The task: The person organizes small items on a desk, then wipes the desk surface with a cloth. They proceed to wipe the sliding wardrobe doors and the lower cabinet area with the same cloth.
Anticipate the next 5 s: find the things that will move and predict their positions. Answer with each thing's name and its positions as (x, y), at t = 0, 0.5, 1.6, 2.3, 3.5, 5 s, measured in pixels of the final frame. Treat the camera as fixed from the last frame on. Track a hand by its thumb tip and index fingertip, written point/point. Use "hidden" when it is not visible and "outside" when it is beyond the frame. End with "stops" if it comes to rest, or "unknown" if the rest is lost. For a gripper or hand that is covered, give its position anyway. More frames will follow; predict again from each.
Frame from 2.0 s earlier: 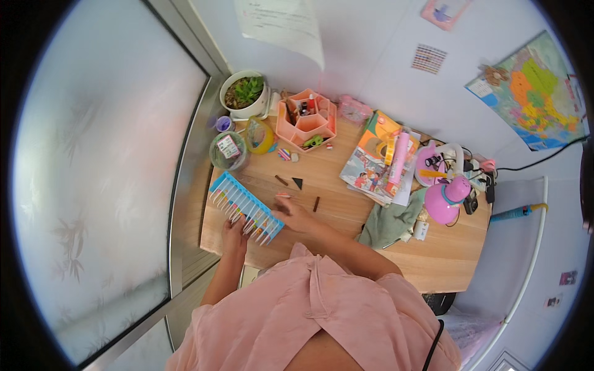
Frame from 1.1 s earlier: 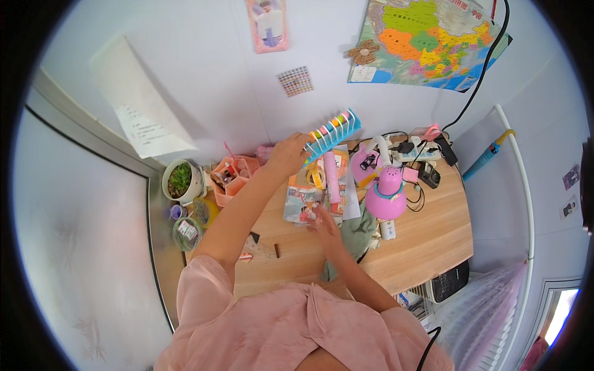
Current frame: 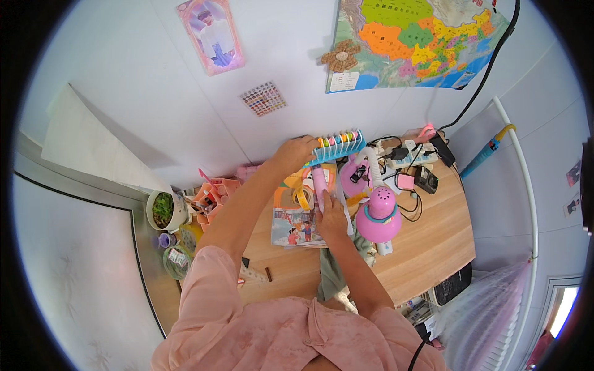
blue abacus: (335, 147) (330, 152) (319, 154) stops
clear round container: (177, 262) (177, 262) (177, 262) (177, 262) (177, 262) (222, 274)
small pink stick: (240, 282) (240, 282) (248, 271) (243, 261) (268, 245) (224, 272)
left hand: (313, 159)/(318, 146) (308, 160)/(313, 146) (253, 276)/(242, 262) (247, 262)/(241, 257) (197, 268)/(200, 270) (220, 283)/(222, 280)
right hand: (318, 213)/(327, 191) (321, 217)/(328, 201) (307, 240)/(311, 234) (267, 263)/(267, 258) (268, 229)/(265, 232) (258, 224)/(250, 217)

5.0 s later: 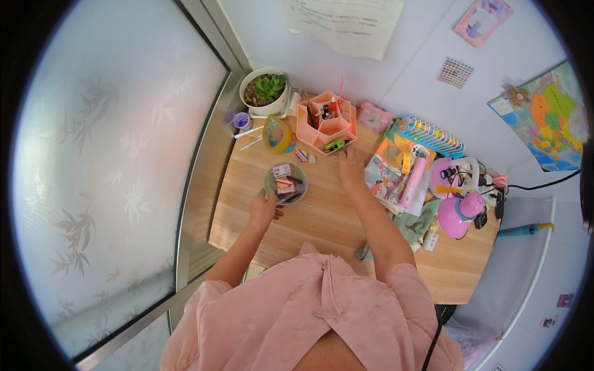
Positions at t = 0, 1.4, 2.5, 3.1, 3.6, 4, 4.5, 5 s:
clear round container: (286, 184) (272, 190) (255, 178) (255, 188) (249, 192) (243, 197) (249, 184) (261, 174)
yellow translucent lid: (278, 134) (278, 134) (278, 175) (284, 189) stops
striped eraser: (302, 155) (292, 165) (258, 179) hidden hidden hidden hidden hidden
small pink piece: hidden hidden (283, 140) (282, 139) (248, 183) (243, 188) (251, 176) (265, 166)
slim blue cap: hidden hidden (240, 154) (240, 154) (240, 154) (247, 157) (244, 190) hidden
flat blue piece: (290, 147) (290, 147) (290, 147) (290, 147) (290, 147) (290, 147) (272, 164) (255, 180)
left hand: (273, 192)/(273, 190) (261, 201)/(262, 200) (246, 191)/(250, 192) (245, 200)/(248, 200) (242, 202)/(245, 203) (237, 209)/(240, 209) (241, 194)/(247, 196) (252, 183)/(255, 184)
right hand: (342, 158)/(339, 148) (288, 170)/(290, 160) (287, 202)/(285, 195) (288, 147)/(287, 139) (249, 163)/(244, 154) (251, 160)/(249, 153) (296, 155)/(295, 149) (277, 166)/(284, 150)

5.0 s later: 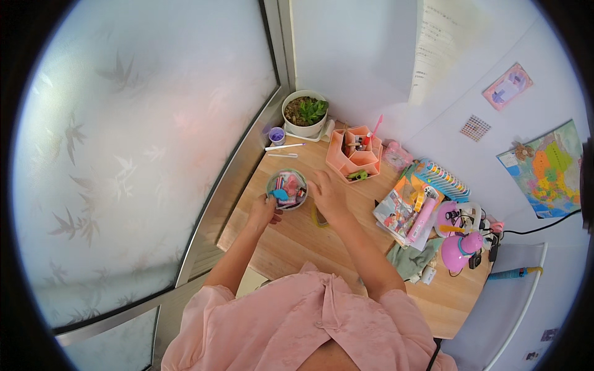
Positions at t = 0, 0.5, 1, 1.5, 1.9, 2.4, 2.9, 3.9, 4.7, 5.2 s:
green cloth: (412, 259) (412, 259) (412, 259) (412, 259) (412, 259) (412, 259) (412, 259) (338, 232) (326, 224) (326, 224)
clear round container: (287, 189) (299, 167) (302, 157) (307, 159) stops
yellow translucent lid: (320, 216) (318, 188) (307, 154) stops
black triangular piece: (377, 202) (377, 202) (377, 202) (377, 202) (376, 205) (346, 207) hidden hidden hidden hidden
flat blue piece: (280, 194) (288, 171) hidden hidden hidden hidden hidden hidden hidden hidden
plain white cylinder: hidden hidden hidden hidden hidden hidden (387, 304) (381, 301) (431, 282) (433, 283)
white paper scraps: hidden hidden hidden hidden hidden hidden hidden (400, 270) (398, 266) (394, 256)
left hand: (274, 197)/(275, 198) (286, 174)/(287, 177) (283, 154)/(289, 164) (322, 201)/(324, 204) (370, 206)/(375, 199) (349, 211)/(348, 207) (326, 157)/(326, 153) (325, 232)/(327, 222) (381, 265)/(386, 261) (387, 261)/(390, 256)
right hand: (305, 185)/(314, 171) (332, 194)/(335, 191) (311, 158)/(320, 151) (379, 225)/(375, 223) (398, 230)/(391, 228) (386, 229)/(381, 227) (384, 258)/(390, 253) (376, 298)/(393, 292) (415, 277)/(429, 270) (405, 268)/(414, 264)

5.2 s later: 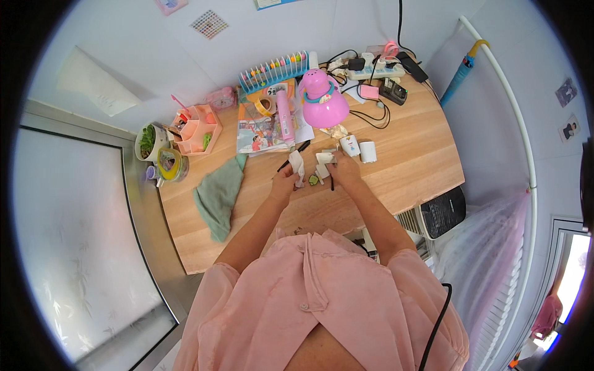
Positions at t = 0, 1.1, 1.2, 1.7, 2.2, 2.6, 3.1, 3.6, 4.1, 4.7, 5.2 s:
white paper scraps: (297, 165) (183, 154) (164, 151) (172, 152) (177, 159) (178, 156) (171, 156) (169, 161) (167, 166) stops
short black stick: (332, 182) hidden hidden hidden hidden hidden (180, 182) hidden hidden hidden hidden
black thread snips: (285, 176) (285, 176) (285, 176) (285, 176) (285, 176) (285, 176) (285, 176) (285, 176) (285, 176) (291, 182) (282, 194)
small green trinket: (314, 180) (314, 180) (314, 180) (314, 180) (314, 180) (314, 180) (314, 180) (314, 180) (314, 180) (302, 179) (275, 187)
small white block: hidden (323, 170) (323, 170) (323, 170) (323, 170) (323, 170) (323, 170) (322, 172) (318, 174) (312, 176) (298, 176)
left hand: (300, 174)/(301, 167) (197, 156)/(191, 154) (175, 159)/(165, 150) (172, 169)/(169, 154) (172, 172)/(173, 160) (169, 164)/(171, 158) (169, 162)/(166, 159) (170, 163)/(172, 163) (269, 179)/(267, 173) (290, 189)/(288, 179) (274, 178)/(284, 176)
right hand: (329, 164)/(334, 152) (292, 177)/(291, 166) (297, 180)/(295, 171) (303, 182)/(301, 175) (309, 185)/(307, 178) (317, 182)/(316, 176) (314, 182)/(313, 176) (330, 175)/(332, 167) (316, 176)/(325, 165) (310, 186)/(315, 170) (297, 184)/(300, 168)

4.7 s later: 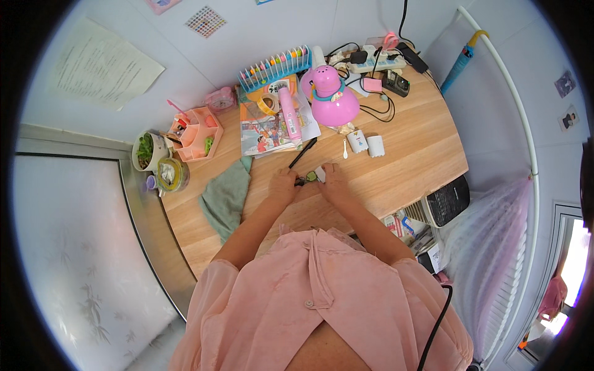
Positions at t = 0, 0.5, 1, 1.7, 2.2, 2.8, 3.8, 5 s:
black thread snips: (300, 181) (294, 194) (259, 201) (191, 215) (175, 197) hidden hidden hidden
small black discs: (295, 187) (290, 188) (240, 201) (181, 216) (165, 199) hidden hidden hidden
small green trinket: (311, 176) (283, 188) (252, 201) (181, 218) (165, 197) hidden hidden hidden
small white block: (321, 173) (308, 174) (245, 193) (174, 215) (159, 201) (164, 177) hidden (155, 178)
tiny white spoon: (345, 149) (345, 149) (345, 149) (345, 149) (345, 149) (345, 149) (345, 149) (312, 175)
left hand: (298, 187)/(296, 177) (284, 178)/(293, 176) (236, 183)/(250, 180) (170, 218)/(174, 208) (155, 204)/(158, 192) (157, 175)/(161, 171) (168, 173)/(165, 167) (311, 157)/(318, 158)
right hand: (319, 183)/(324, 167) (307, 182)/(309, 166) (299, 176)/(298, 165) (175, 181)/(171, 171) (174, 202)/(167, 195) (210, 196)/(206, 193) (261, 191)/(260, 186) (346, 150)/(355, 134)

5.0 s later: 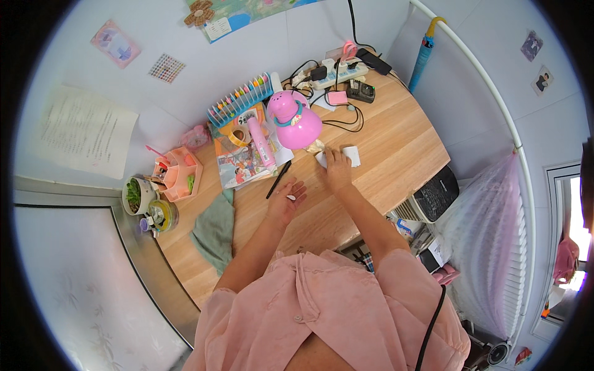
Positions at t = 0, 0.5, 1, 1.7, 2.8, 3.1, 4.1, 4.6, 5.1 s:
black pen: (278, 179) (278, 179) (278, 179) (278, 179) (278, 179) (284, 179) (199, 214) (156, 218) (152, 222)
white labeled bottle: (324, 159) (290, 190) (269, 201) (156, 192) (153, 195) stops
plain white cylinder: (352, 156) (350, 153) (256, 194) (156, 190) stops
crumpled beige wad: (316, 147) (316, 147) (316, 147) (316, 147) (246, 195) (206, 172) (209, 153) stops
left hand: (288, 180)/(295, 179) (276, 181)/(285, 182) (261, 190)/(265, 185) (162, 187)/(157, 195) (236, 187)/(246, 186) (208, 168)/(207, 167) (203, 212)/(202, 209) (159, 219)/(155, 220) (155, 216)/(153, 219)
right hand: (321, 167)/(327, 149) (347, 161)/(351, 143) (267, 208)/(260, 182) (279, 203)/(274, 191) (258, 194)/(255, 183) (285, 191)/(280, 185) (250, 194)/(245, 190) (270, 202)/(266, 199) (270, 206)/(265, 203)

